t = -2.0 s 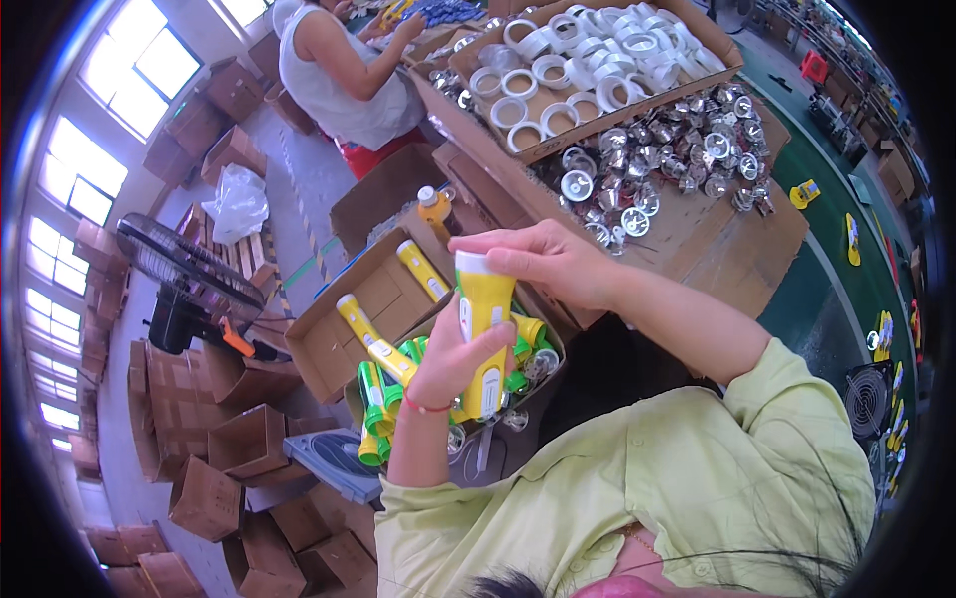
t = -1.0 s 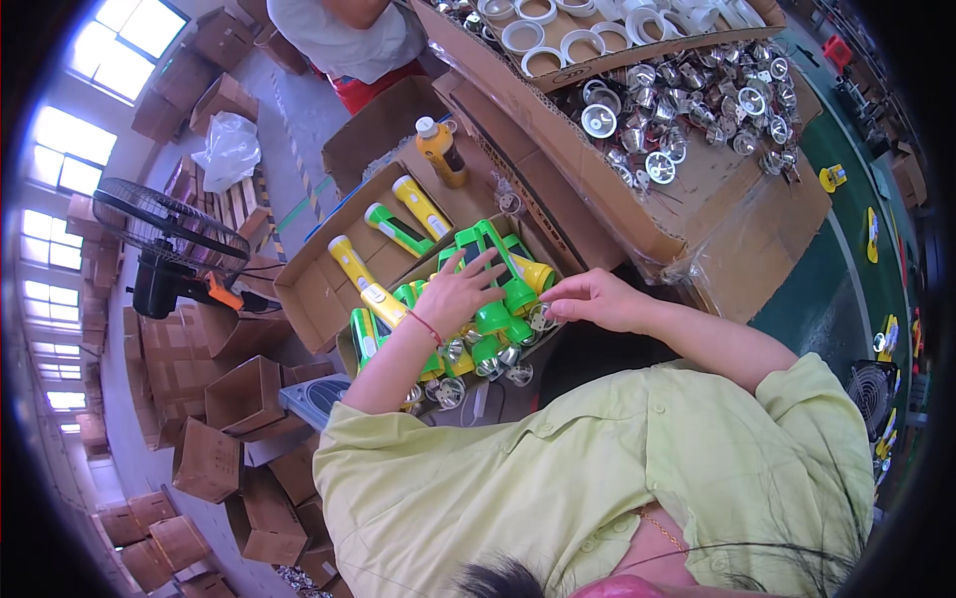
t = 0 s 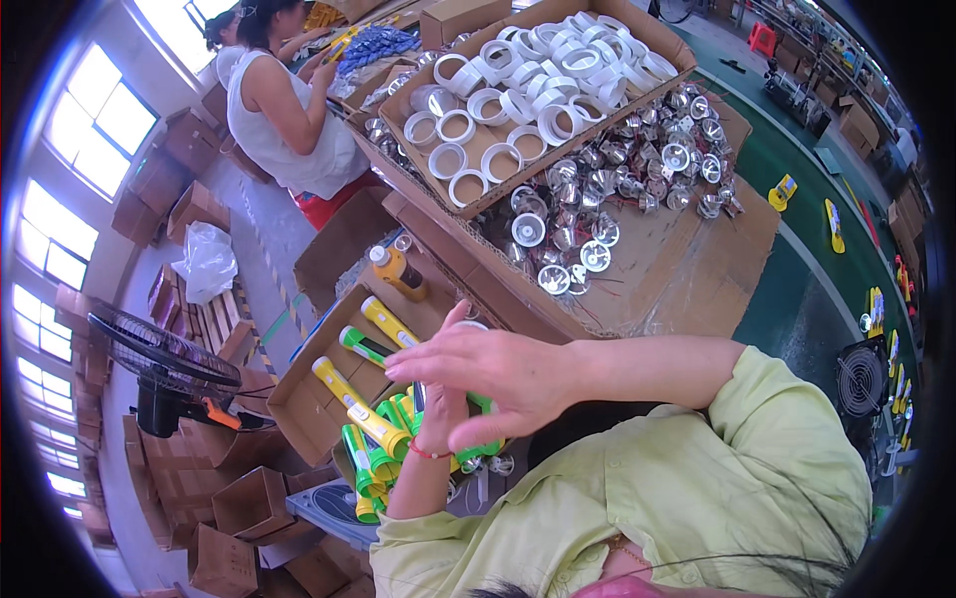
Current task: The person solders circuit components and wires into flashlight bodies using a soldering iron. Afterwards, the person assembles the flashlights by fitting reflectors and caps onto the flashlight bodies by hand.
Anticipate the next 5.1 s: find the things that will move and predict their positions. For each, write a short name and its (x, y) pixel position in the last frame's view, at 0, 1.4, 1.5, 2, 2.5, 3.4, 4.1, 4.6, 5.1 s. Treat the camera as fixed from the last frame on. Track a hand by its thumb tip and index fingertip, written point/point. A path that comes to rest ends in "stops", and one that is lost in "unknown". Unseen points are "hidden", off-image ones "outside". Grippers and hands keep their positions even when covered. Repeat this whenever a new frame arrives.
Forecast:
green and yellow flashlight: (472, 401) (480, 356) (479, 359) (494, 353) (515, 379) (415, 394) (641, 404) (709, 377) (708, 366)
white plastic ring cap: hidden hidden hidden (498, 308) (518, 292) (596, 303) (701, 315) (789, 348) (787, 324)
clear round lens: hidden hidden hidden hidden (513, 352) (555, 322) (669, 350) (772, 364) (768, 333)
left hand: (468, 368)/(459, 330) (447, 341)/(447, 308) (440, 338)/(440, 306) (447, 329)/(468, 291) (446, 331)/(513, 315) (464, 338)/(439, 337) (564, 309)/(654, 312) (715, 306)/(725, 326) (743, 340)/(729, 335)
right hand: (453, 440)/(400, 374) (516, 186)/(526, 164) (541, 127)/(566, 111) (497, 324)/(501, 297) (524, 321)/(518, 300) (569, 302)/(571, 289) (693, 336)/(691, 310) (781, 358)/(784, 346) (775, 328)/(787, 313)

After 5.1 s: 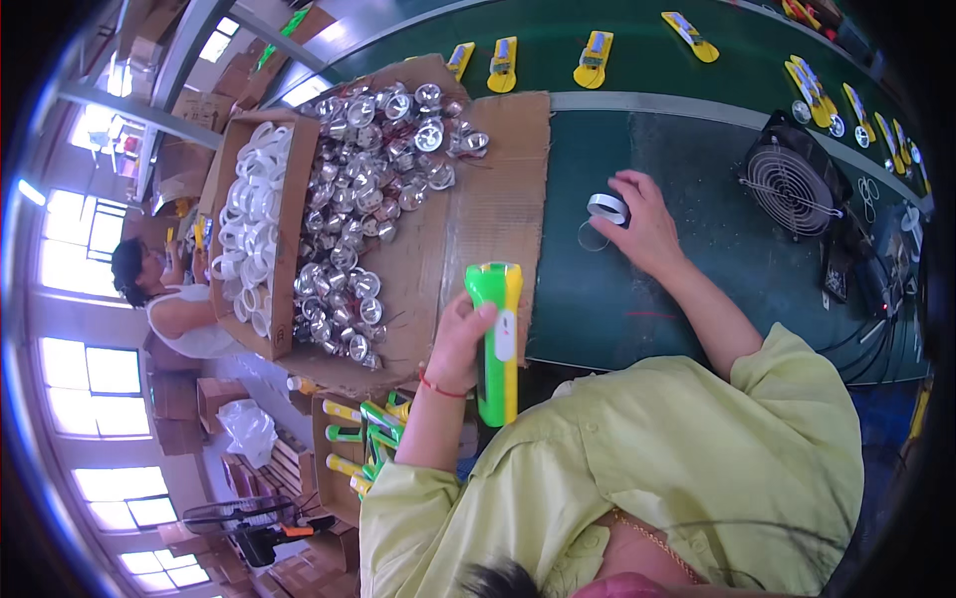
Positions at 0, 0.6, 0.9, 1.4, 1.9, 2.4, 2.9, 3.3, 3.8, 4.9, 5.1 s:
green and yellow flashlight: (497, 341) (529, 333) (522, 332) (515, 336) (511, 325) (496, 331) (478, 327) (473, 333) (453, 337) (432, 377) (430, 389)
white plastic ring cap: (606, 209) (647, 209) (647, 209) (647, 209) (647, 209) (647, 209) (608, 247) (597, 242) (500, 367) (391, 372) (387, 391)
clear round lens: (593, 235) (591, 231) (591, 231) (591, 231) (591, 231) (591, 231) (591, 231) (589, 213) (433, 337) hidden hidden
left hand: (500, 304)/(513, 290) (536, 362)/(532, 304) (530, 357)/(525, 299) (536, 364)/(517, 301) (536, 360)/(509, 290) (485, 311)/(481, 285) (503, 343)/(473, 293) (508, 347)/(469, 300) (481, 354)/(449, 302) (400, 365)/(434, 325) (383, 367)/(440, 338)
right hand: (603, 219)/(609, 190) (544, 306)/(544, 296) (540, 307)/(544, 297) (536, 308)/(537, 298) (537, 305)/(540, 303) (548, 273)/(553, 253) (603, 244)/(598, 224) (598, 244)/(595, 219) (502, 347)/(477, 328) (451, 378)/(430, 365) (447, 402)/(425, 389)

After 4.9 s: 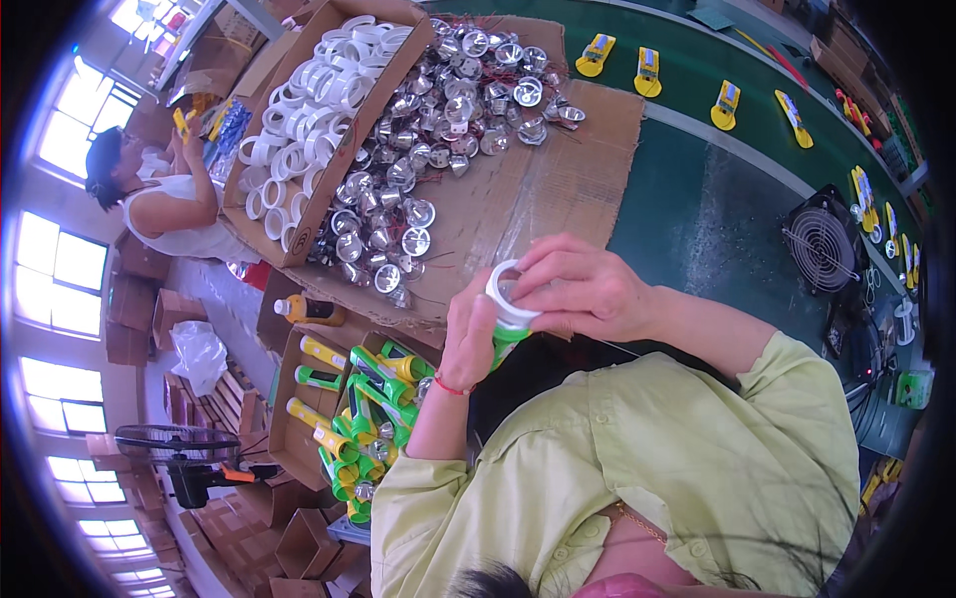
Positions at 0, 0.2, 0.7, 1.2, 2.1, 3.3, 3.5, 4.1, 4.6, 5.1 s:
green and yellow flashlight: (508, 321) (497, 336) (500, 343) (500, 330) (476, 282) (591, 130) (585, 162) (292, 429) (311, 397) (311, 397)
green and yellow flashlight: hidden hidden hidden hidden hidden hidden hidden (387, 376) (387, 376) (362, 367)
white plastic ring cap: (512, 293) (498, 316) (491, 297) (510, 258) (491, 238) (570, 92) (562, 119) (262, 416) (297, 399) (297, 399)
pair of yellow flashlight half-shells: (759, 112) (759, 112) (759, 112) (759, 112) (759, 112) (756, 122) (752, 124) (619, 113) (605, 122) (583, 127)
left hand: (488, 297)/(515, 268) (458, 296)/(517, 284) (456, 267)/(500, 269) (513, 326)/(527, 321) (503, 315)/(480, 297) (556, 124)/(587, 133) (554, 163)/(566, 164) (284, 422)/(288, 422) (346, 392)/(342, 363) (365, 388)/(353, 360)
right hand: (539, 325)/(526, 304) (527, 351)/(513, 330) (505, 333)/(482, 287) (533, 272)/(502, 245) (499, 266)/(482, 256) (765, 132)/(767, 134) (736, 136)/(754, 141) (627, 134)/(638, 137) (610, 132)/(617, 98) (486, 244)/(465, 195)

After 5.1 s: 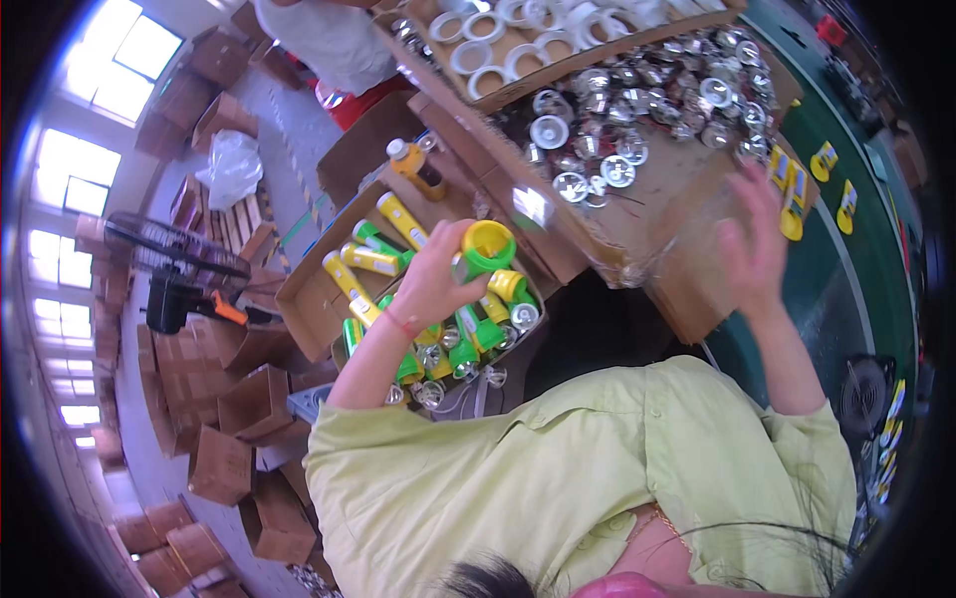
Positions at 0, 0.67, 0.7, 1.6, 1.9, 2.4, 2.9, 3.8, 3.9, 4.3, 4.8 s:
green and yellow flashlight: (481, 254) (587, 282) (587, 280) (454, 246) (463, 205) (469, 221) (496, 212) (564, 311) (574, 324) (583, 260) (545, 304)
white plastic ring cap: hidden hidden hidden hidden (531, 54) (524, 59) (522, 163) (597, 243) (619, 267) (613, 211) (582, 219)
clear round lens: hidden hidden hidden (480, 62) (483, 14) (465, 207) (492, 198) hidden hidden hidden hidden
left hand: (481, 280)/(487, 243) (602, 291)/(595, 247) (605, 291)/(596, 246) (425, 219)/(433, 191) (491, 203)/(448, 150) (497, 222)/(475, 174) (525, 214)/(500, 166) (590, 309)/(581, 251) (607, 326)/(596, 281) (607, 279)/(579, 230) (560, 269)/(561, 259)
right hand: (721, 224)/(733, 174) (616, 231)/(585, 203) (610, 231)/(585, 193) (477, 61)/(479, 50) (500, 34)/(491, 30) (524, 69)/(524, 63) (538, 180)/(523, 146) (600, 273)/(583, 211) (623, 294)/(598, 241) (629, 227)/(600, 193) (586, 228)/(552, 183)

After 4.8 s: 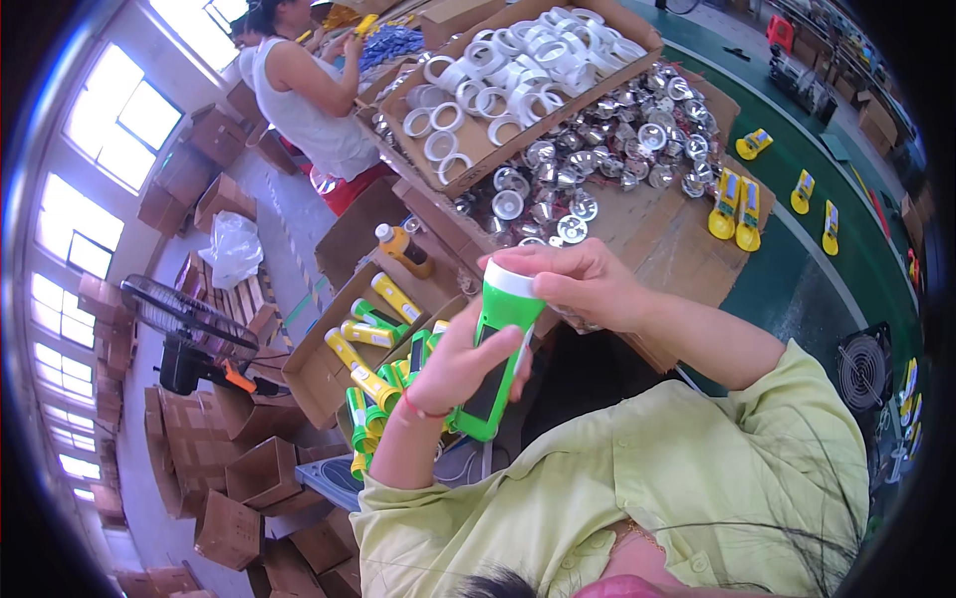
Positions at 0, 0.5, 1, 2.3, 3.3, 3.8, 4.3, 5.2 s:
green and yellow flashlight: (496, 350) (454, 336) (313, 359) hidden (343, 345) stops
green and yellow flashlight: hidden hidden hidden hidden (425, 347) (511, 348) (522, 401) (456, 308)
white plastic ring cap: (514, 278) (435, 265) (291, 335) hidden (330, 340) stops
pair of yellow flashlight half-shells: (816, 209) (816, 209) (816, 209) (811, 208) (778, 252) stops
left hand: (510, 322)/(513, 315) (417, 298)/(463, 311) (309, 352)/(304, 356) (363, 409)/(351, 382) (421, 372)/(393, 348) (475, 315)/(485, 281) (545, 400)/(558, 363) (444, 297)/(443, 274)
right hand: (524, 285)/(494, 253) (511, 227)/(479, 223) (698, 236)/(680, 231) (824, 217)/(826, 219) (582, 354)/(562, 289) (518, 390)/(506, 354) (509, 328)/(481, 318) (449, 149)/(445, 145)

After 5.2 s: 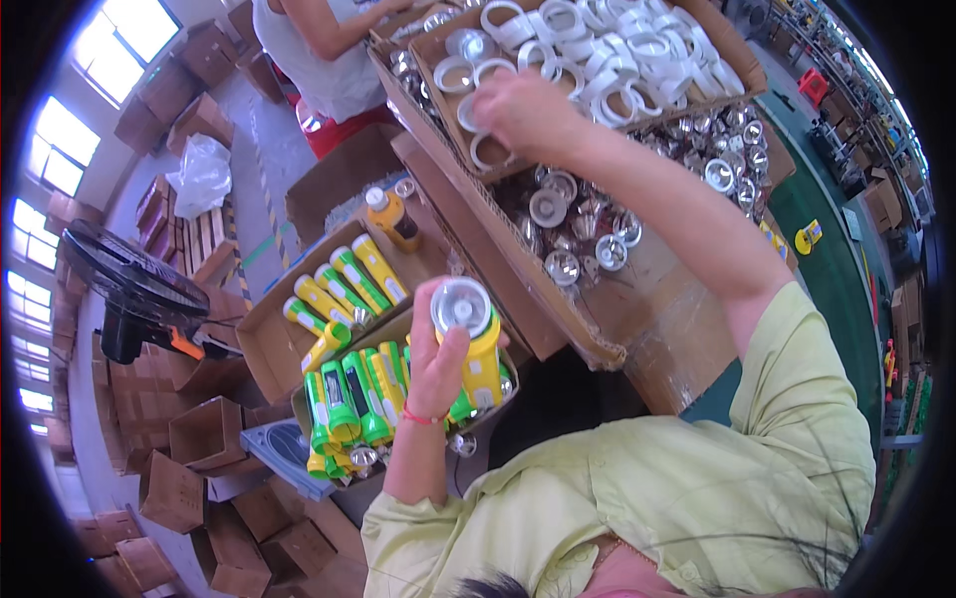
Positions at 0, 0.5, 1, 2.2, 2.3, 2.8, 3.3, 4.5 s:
green and yellow flashlight: (472, 338) (499, 348) (467, 354) (546, 443) (554, 462) (575, 456) (603, 439) (656, 361)
white plastic ring cap: hidden hidden hidden (543, 411) (554, 425) (607, 434) (654, 390) (686, 324)
clear round lens: (476, 112) (506, 341) (462, 345) hidden hidden hidden hidden hidden
left hand: (462, 326)/(458, 287) (541, 392)/(468, 286) (480, 352)/(456, 306) (514, 455)/(532, 343) (495, 462)/(558, 351) (569, 386)/(596, 381) (627, 429)/(608, 351) (654, 386)/(640, 333)
right hand: (490, 123)/(486, 117) (507, 318)/(508, 310) (513, 269)/(514, 256) (568, 437)/(559, 418) (575, 450)/(565, 434) (592, 457)/(601, 435) (636, 424)/(648, 363) (698, 343)/(677, 312)

